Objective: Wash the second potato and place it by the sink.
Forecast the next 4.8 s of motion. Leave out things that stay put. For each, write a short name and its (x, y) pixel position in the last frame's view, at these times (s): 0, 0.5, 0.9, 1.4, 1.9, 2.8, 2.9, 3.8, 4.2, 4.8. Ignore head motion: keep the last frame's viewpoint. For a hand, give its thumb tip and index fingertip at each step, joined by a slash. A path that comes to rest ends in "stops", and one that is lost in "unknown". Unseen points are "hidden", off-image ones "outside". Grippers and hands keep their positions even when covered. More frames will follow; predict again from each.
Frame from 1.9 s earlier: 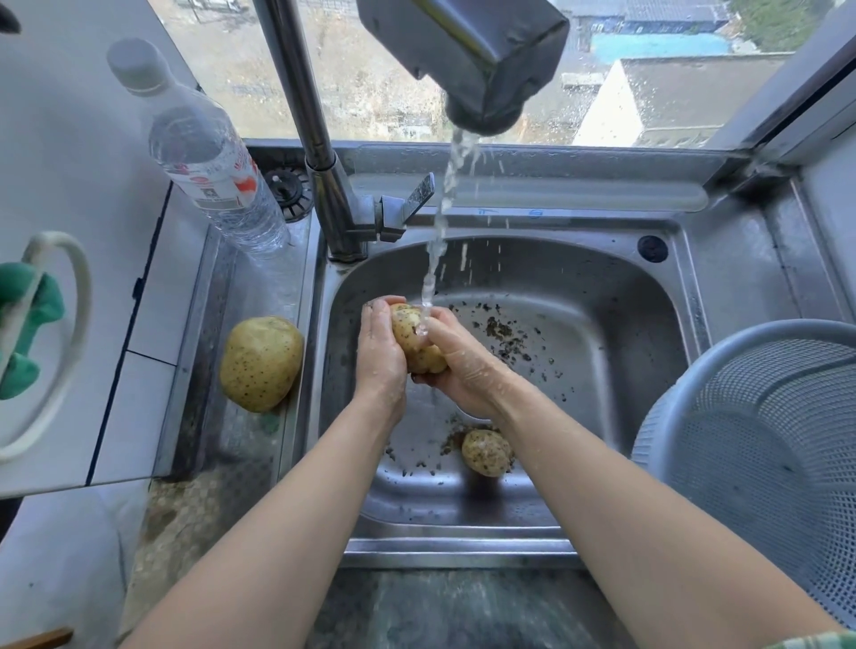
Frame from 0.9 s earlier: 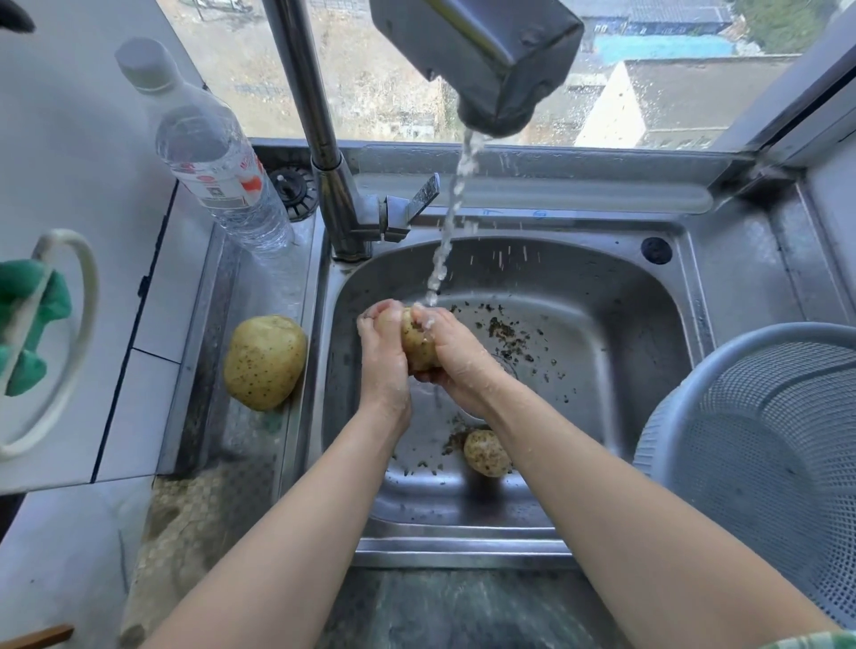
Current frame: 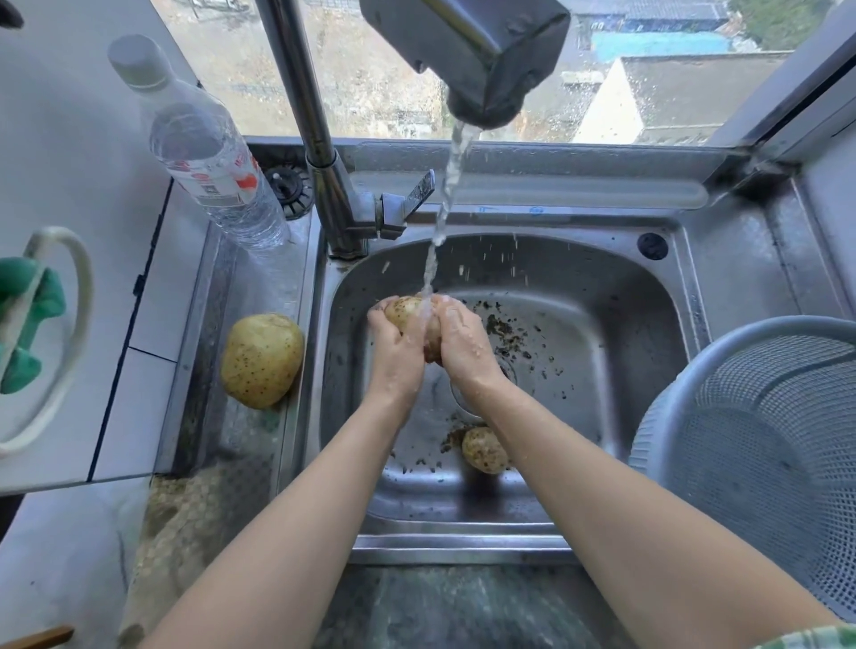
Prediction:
large yellow potato: (412, 322) (414, 335) (416, 330) (417, 334) (406, 333) (428, 345) (420, 340) (433, 329) (414, 334) (410, 337)
left hand: (421, 302)/(406, 301) (388, 294)/(412, 311) (391, 295)/(408, 299) (398, 301)/(401, 298) (374, 301)/(389, 301) (408, 315)/(433, 324) (400, 309)/(428, 330) (422, 311)/(427, 331) (432, 320)/(420, 293) (402, 305)/(411, 313)
right hand: (442, 301)/(416, 301) (405, 304)/(404, 333) (436, 293)/(421, 341) (432, 311)/(414, 320) (392, 329)/(397, 319) (429, 286)/(410, 299) (419, 289)/(406, 293) (470, 282)/(435, 298) (435, 300)/(419, 309) (430, 300)/(421, 295)

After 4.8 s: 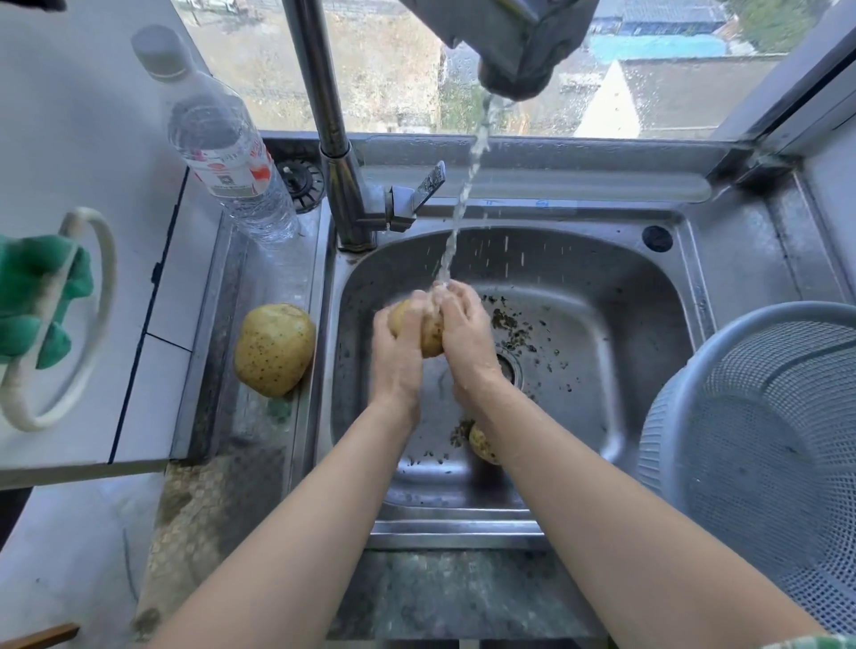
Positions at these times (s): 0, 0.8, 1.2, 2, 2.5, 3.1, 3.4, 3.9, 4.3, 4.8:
large yellow potato: (420, 327) (423, 335) (413, 336) (453, 338) (439, 328) (423, 323) (422, 330) (434, 336) (427, 335) (421, 337)
left hand: (413, 295)/(421, 303) (383, 306)/(417, 325) (387, 333)/(428, 353) (443, 303)/(458, 291) (404, 291)/(441, 289) (411, 293)/(414, 302) (408, 329)/(430, 336) (399, 295)/(449, 337) (392, 307)/(432, 344) (457, 312)/(465, 319)
right hand: (440, 290)/(431, 285) (424, 296)/(413, 289) (418, 303)/(407, 286) (464, 298)/(441, 325) (475, 303)/(440, 340) (456, 285)/(435, 314) (403, 309)/(401, 299) (404, 298)/(410, 301) (410, 309)/(414, 294) (453, 319)/(440, 323)

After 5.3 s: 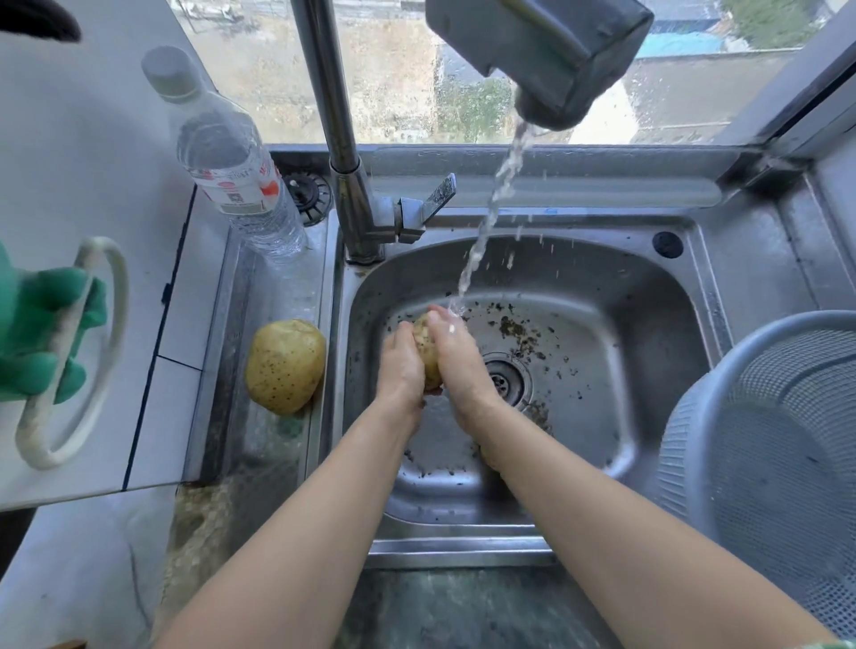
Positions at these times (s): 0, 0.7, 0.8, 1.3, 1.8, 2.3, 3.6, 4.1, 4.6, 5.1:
large yellow potato: (427, 351) (430, 341) (432, 339) (428, 342) (428, 343) (438, 351) (487, 346) (446, 342) (425, 340) (438, 351)
left hand: (410, 326)/(431, 334) (393, 317)/(415, 315) (398, 320)/(418, 318) (392, 316)/(411, 317) (391, 316)/(412, 315) (444, 314)/(447, 325) (452, 312)/(473, 314) (409, 327)/(434, 331) (410, 317)/(427, 330) (440, 384)/(435, 319)
right hand: (427, 314)/(420, 308) (433, 314)/(423, 295) (413, 331)/(422, 296) (423, 309)/(416, 296) (423, 337)/(417, 296) (446, 315)/(428, 306) (512, 315)/(486, 337) (445, 339)/(417, 348) (438, 321)/(429, 310) (440, 344)/(432, 346)

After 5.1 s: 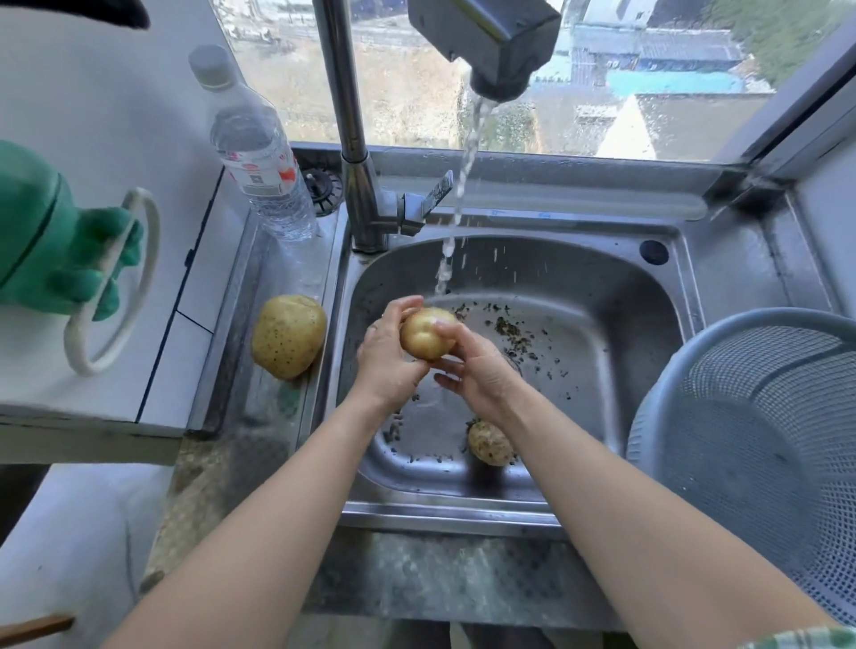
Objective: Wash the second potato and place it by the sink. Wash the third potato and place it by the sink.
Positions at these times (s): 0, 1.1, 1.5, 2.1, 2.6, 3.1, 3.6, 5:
large yellow potato: (429, 333) (374, 380) (264, 425) (256, 436) stops
small dirty potato: (491, 442) (491, 442) (491, 442) (491, 442) (486, 441) (435, 349) (434, 343) (425, 324)
left hand: (429, 363)/(428, 303) (413, 397)/(354, 364) (309, 437)/(223, 418) (409, 384)/(407, 374) (428, 361)/(432, 362) (426, 321)/(436, 337) (427, 306)/(430, 313) (383, 300)/(410, 337)
right hand: (431, 325)/(425, 329) (374, 369)/(378, 380) (351, 392)/(339, 394) (457, 412)/(457, 420) (480, 438)/(488, 421) (443, 314)/(417, 350) (440, 298)/(413, 336) (421, 301)/(423, 298)

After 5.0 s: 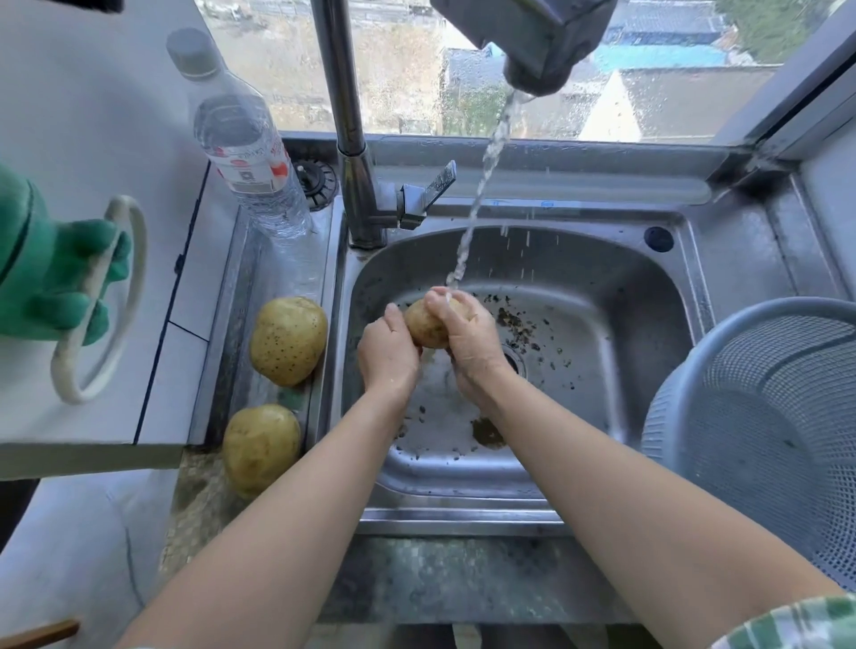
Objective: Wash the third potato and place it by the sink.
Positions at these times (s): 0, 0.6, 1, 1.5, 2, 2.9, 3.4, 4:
left hand: (386, 299)/(415, 336) (436, 287)/(452, 327) (428, 290)/(450, 328) (409, 282)/(429, 326) (402, 282)/(422, 313) (422, 288)/(438, 333) (410, 286)/(443, 332) (430, 291)/(451, 340)
right hand: (426, 299)/(428, 295) (448, 289)/(428, 294) (452, 290)/(428, 298) (446, 286)/(428, 285) (448, 305)/(428, 293) (461, 294)/(436, 295) (426, 305)/(430, 286) (440, 281)/(430, 289)

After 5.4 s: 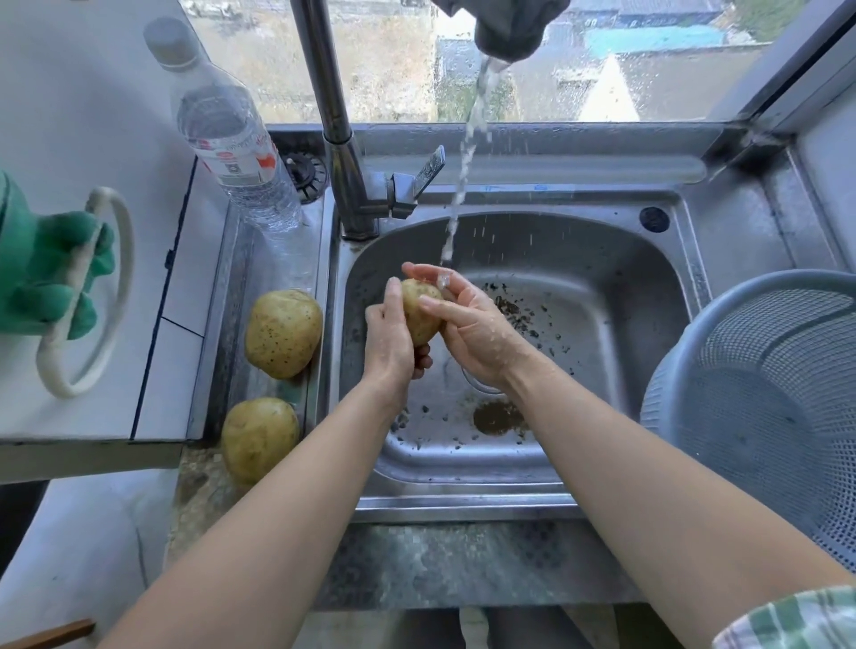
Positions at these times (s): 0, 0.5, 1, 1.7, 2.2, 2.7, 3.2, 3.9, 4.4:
small dirty potato: (420, 310) (428, 315) (432, 315) (417, 320) (425, 314) (441, 305) (435, 304) (425, 302) (426, 306)
left hand: (392, 280)/(413, 308) (415, 283)/(433, 301) (409, 292)/(447, 316) (397, 288)/(425, 311) (391, 298)/(424, 339) (410, 288)/(430, 321) (421, 274)/(447, 293) (414, 257)/(428, 272) (406, 265)/(427, 276)
right hand: (416, 301)/(406, 274) (426, 283)/(423, 272) (424, 275)/(422, 268) (422, 307)/(423, 271) (412, 288)/(405, 283) (433, 281)/(438, 282) (445, 267)/(428, 321) (418, 262)/(396, 312) (430, 269)/(421, 294)

